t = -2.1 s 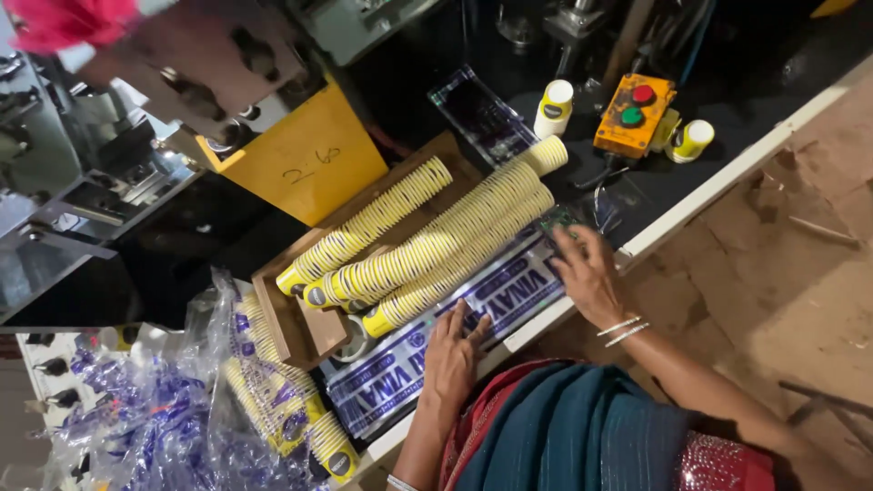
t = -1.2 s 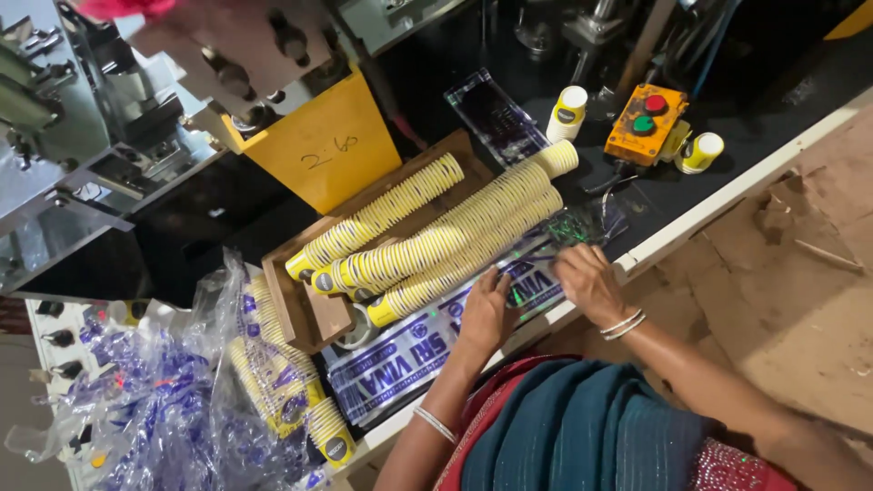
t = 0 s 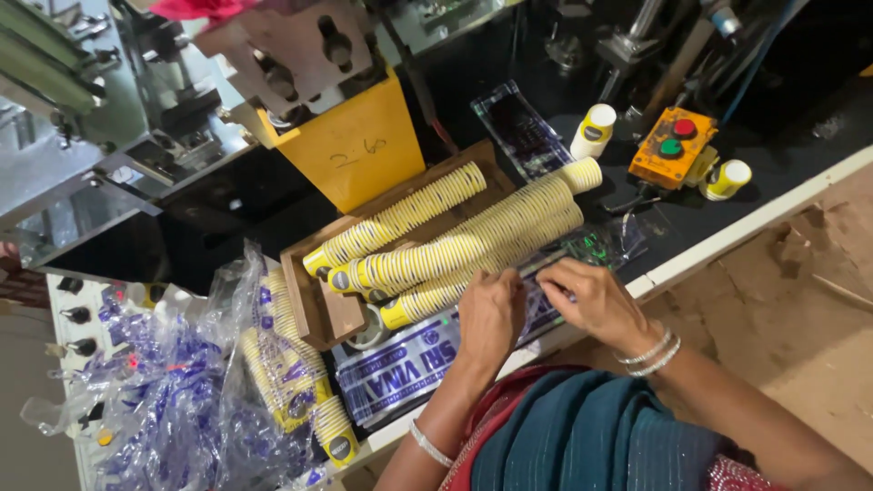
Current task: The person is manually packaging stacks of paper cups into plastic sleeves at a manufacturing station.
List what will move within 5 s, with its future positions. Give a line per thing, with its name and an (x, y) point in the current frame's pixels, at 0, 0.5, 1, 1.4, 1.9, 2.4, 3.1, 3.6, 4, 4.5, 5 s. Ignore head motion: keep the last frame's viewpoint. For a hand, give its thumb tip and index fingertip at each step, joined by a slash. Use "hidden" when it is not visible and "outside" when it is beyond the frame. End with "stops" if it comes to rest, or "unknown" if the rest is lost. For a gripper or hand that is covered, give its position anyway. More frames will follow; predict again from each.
stack of yellow paper cups: (396, 221) (396, 221) (396, 221) (396, 221) (403, 215) (437, 310) (406, 333) (409, 355) (408, 350) (374, 374) (403, 365)
clear plastic sleeve with blue print: (450, 341) (447, 338) (465, 326) (410, 295) (361, 294) (227, 313) outside (86, 396) (162, 377) (231, 360) (312, 330)
left hand: (533, 290)/(527, 287) (503, 297)/(503, 292) (454, 304)/(450, 296) (352, 265)/(354, 276) (309, 236)/(308, 238) (168, 302)/(173, 276) outside outside unknown
right hand: (543, 286)/(541, 275) (524, 296)/(518, 288) (471, 295)/(463, 283) (466, 257)/(457, 252) (479, 238)/(484, 192) (407, 254)/(373, 265) (367, 296)/(331, 326) (348, 317)/(328, 346) (345, 329)/(329, 314) (312, 346)/(271, 374) (361, 329)/(361, 327)

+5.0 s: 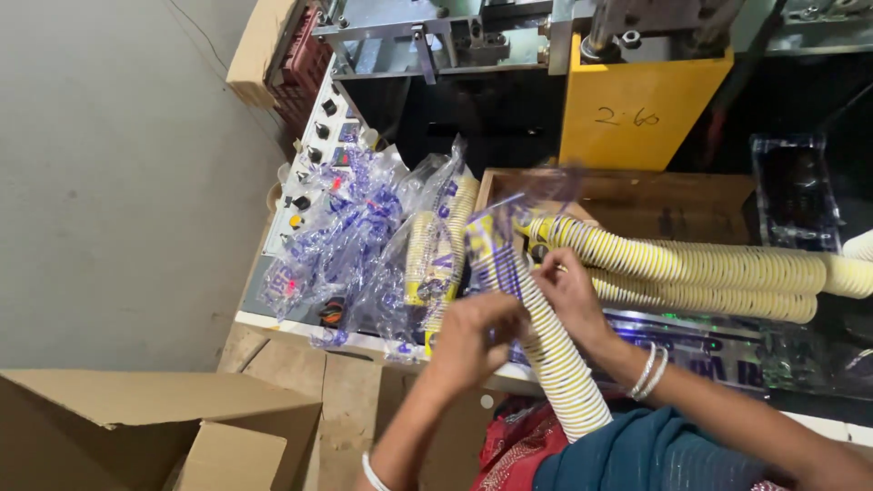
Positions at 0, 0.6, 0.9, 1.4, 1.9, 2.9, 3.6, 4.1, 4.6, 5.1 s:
stack of yellow paper cups: (542, 327) (546, 315) (481, 241) (568, 347) (615, 422) (480, 247) (550, 300) (564, 305) (548, 379) (74, 437)
clear plastic sleeve with blue print: (502, 245) (509, 275) (508, 259) (549, 349) (588, 420) (476, 244) (548, 296) (558, 301) (544, 366) (67, 442)
left hand: (510, 330)/(519, 322) (556, 299)/(547, 298) (647, 354)/(643, 349) (476, 305)/(453, 261) (495, 405)/(559, 391) (442, 226)/(479, 233) (560, 297)/(548, 287) (535, 256)/(522, 264) (512, 364)/(499, 349) (147, 458)/(164, 395)
right hand: (537, 274)/(534, 272) (615, 350)/(615, 346) (594, 333)/(582, 314) (622, 314)/(605, 302) (594, 369)/(580, 334) (531, 171)/(525, 178) (574, 263)/(560, 250) (547, 362)/(544, 270) (601, 361)/(639, 363) (566, 242)/(550, 196)

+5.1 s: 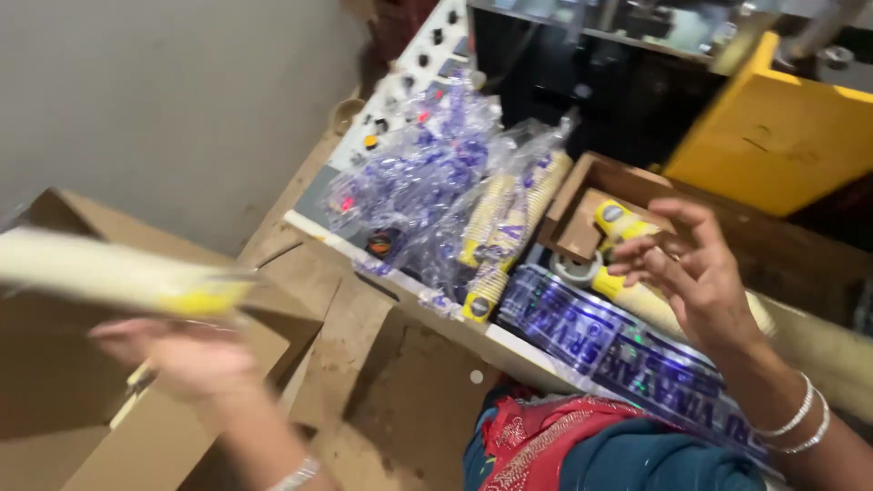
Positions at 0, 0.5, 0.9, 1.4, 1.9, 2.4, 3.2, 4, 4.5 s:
stack of yellow paper cups: (743, 311) (754, 326) (749, 279) (714, 233) (690, 223) (679, 219) stops
short stack of yellow paper cups: hidden hidden hidden hidden (820, 292) (765, 279) (688, 251) hidden hidden
stack of yellow paper cups: hidden hidden hidden hidden hidden outside outside (795, 337) (770, 335)
left hand: (181, 316)/(208, 266) (618, 279)/(669, 233) (625, 254)/(666, 200) (735, 279)/(777, 243) (727, 274)/(796, 274) (744, 305)/(778, 256) (685, 279)/(695, 224) (641, 303)/(688, 260) (644, 296)/(689, 268)
right hand: (657, 265)/(653, 215) (864, 389)/outside (852, 336)/outside (806, 300)/outside (782, 313)/(822, 283) outside outside (720, 338)/(728, 333) outside

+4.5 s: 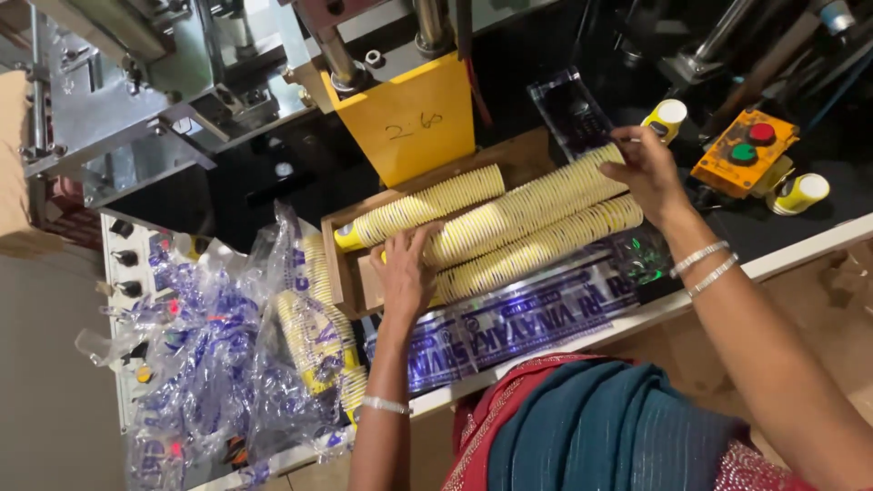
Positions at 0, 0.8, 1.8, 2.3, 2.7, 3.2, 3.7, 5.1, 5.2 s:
stack of yellow paper cups: (419, 209) (419, 209) (419, 209) (419, 209) (419, 209) (419, 209) (419, 209) (419, 209) (399, 200)
stack of yellow paper cups: (518, 211) (460, 221) stops
clear plastic sleeve with blue print: hidden hidden (161, 429) outside (183, 325) (449, 225) (503, 174) (466, 266) (459, 268)
left hand: (437, 265)/(436, 222) (216, 402)/(163, 422) (91, 474)/(95, 471) outside outside (263, 286)/(271, 283) (324, 239)/(320, 238) (331, 250)/(331, 249) (360, 240)/(355, 245)
right hand: (609, 167)/(618, 137) (286, 339)/(275, 328) (213, 356)/(167, 359) (179, 364)/(98, 350) (334, 255)/(337, 250) (583, 170)/(582, 177) outside/(663, 9) (543, 196)/(550, 194) (459, 190)/(448, 156)

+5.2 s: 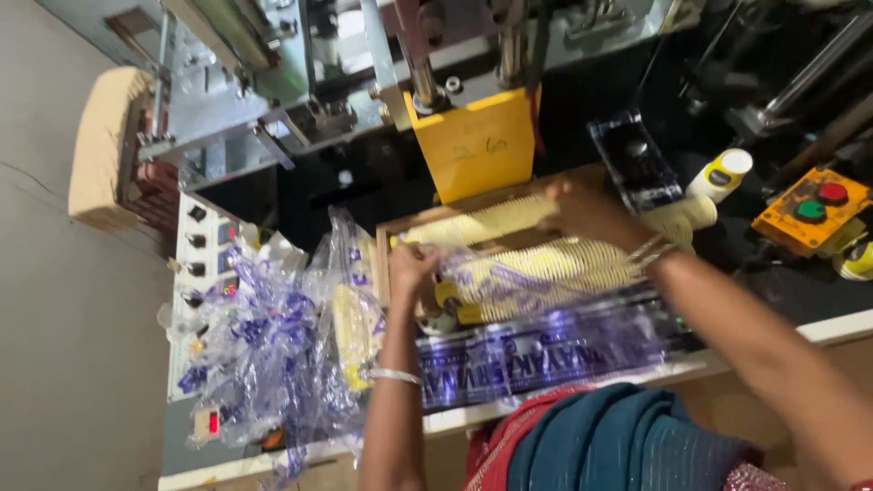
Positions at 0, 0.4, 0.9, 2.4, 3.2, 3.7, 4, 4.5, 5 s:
stack of yellow paper cups: (477, 224) (508, 247) (511, 321) (457, 261) (544, 350) (408, 272) (426, 306) (408, 320) (433, 334)
clear plastic sleeve with blue print: (525, 297) (475, 265) (352, 272) (446, 247) (537, 364) (400, 269) (425, 300) (404, 309) (430, 324)
left hand: (432, 258)/(426, 262) (406, 232)/(406, 231) (340, 259)/(354, 237) (519, 303)/(501, 293) (486, 415)/(483, 408) (261, 296)/(322, 303) (447, 285)/(447, 278) (424, 287)/(416, 275) (410, 315)/(387, 308)
right hand: (540, 221)/(532, 188) (554, 280)/(558, 232) (481, 260)/(443, 250) (570, 327)/(542, 296) (486, 319)/(482, 300) (377, 204)/(380, 194) (394, 279)/(392, 283) (423, 294)/(401, 264) (433, 334)/(424, 319)

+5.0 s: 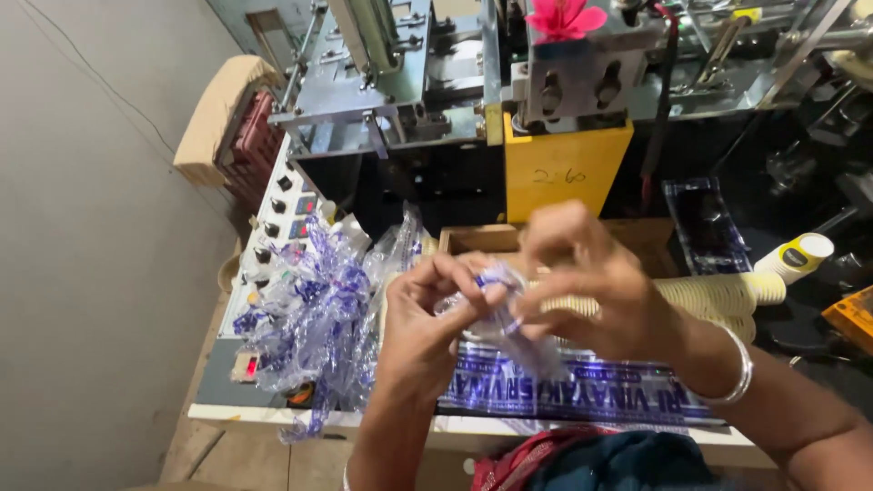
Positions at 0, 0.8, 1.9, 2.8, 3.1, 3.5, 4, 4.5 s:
stack of yellow paper cups: (518, 325) (491, 400) hidden hidden hidden hidden hidden hidden
stack of yellow paper cups: (668, 296) (668, 296) (628, 312) (561, 275) (545, 269) (541, 261) stops
clear plastic sleeve with blue print: (516, 316) (485, 393) hidden hidden hidden hidden hidden hidden
short stack of yellow paper cups: hidden hidden hidden hidden (685, 274) (654, 284) (613, 289) (524, 302)
short stack of yellow paper cups: (794, 259) (794, 259) (794, 259) (794, 259) (794, 259) (794, 259) (827, 206) (576, 295)
left hand: (498, 305)/(480, 292) (460, 390)/(435, 375) (493, 327)/(513, 282) (592, 286)/(634, 263) (614, 292)/(648, 255) (632, 311)/(642, 271) (595, 317)/(596, 275) (539, 337)/(545, 293)
right hand: (515, 327)/(516, 308) (519, 385)/(541, 399) (720, 302)/(737, 278) (627, 293)/(636, 250) (679, 293)/(692, 257) (805, 284)/(872, 280) (759, 280)/(801, 245) (612, 333)/(587, 296)

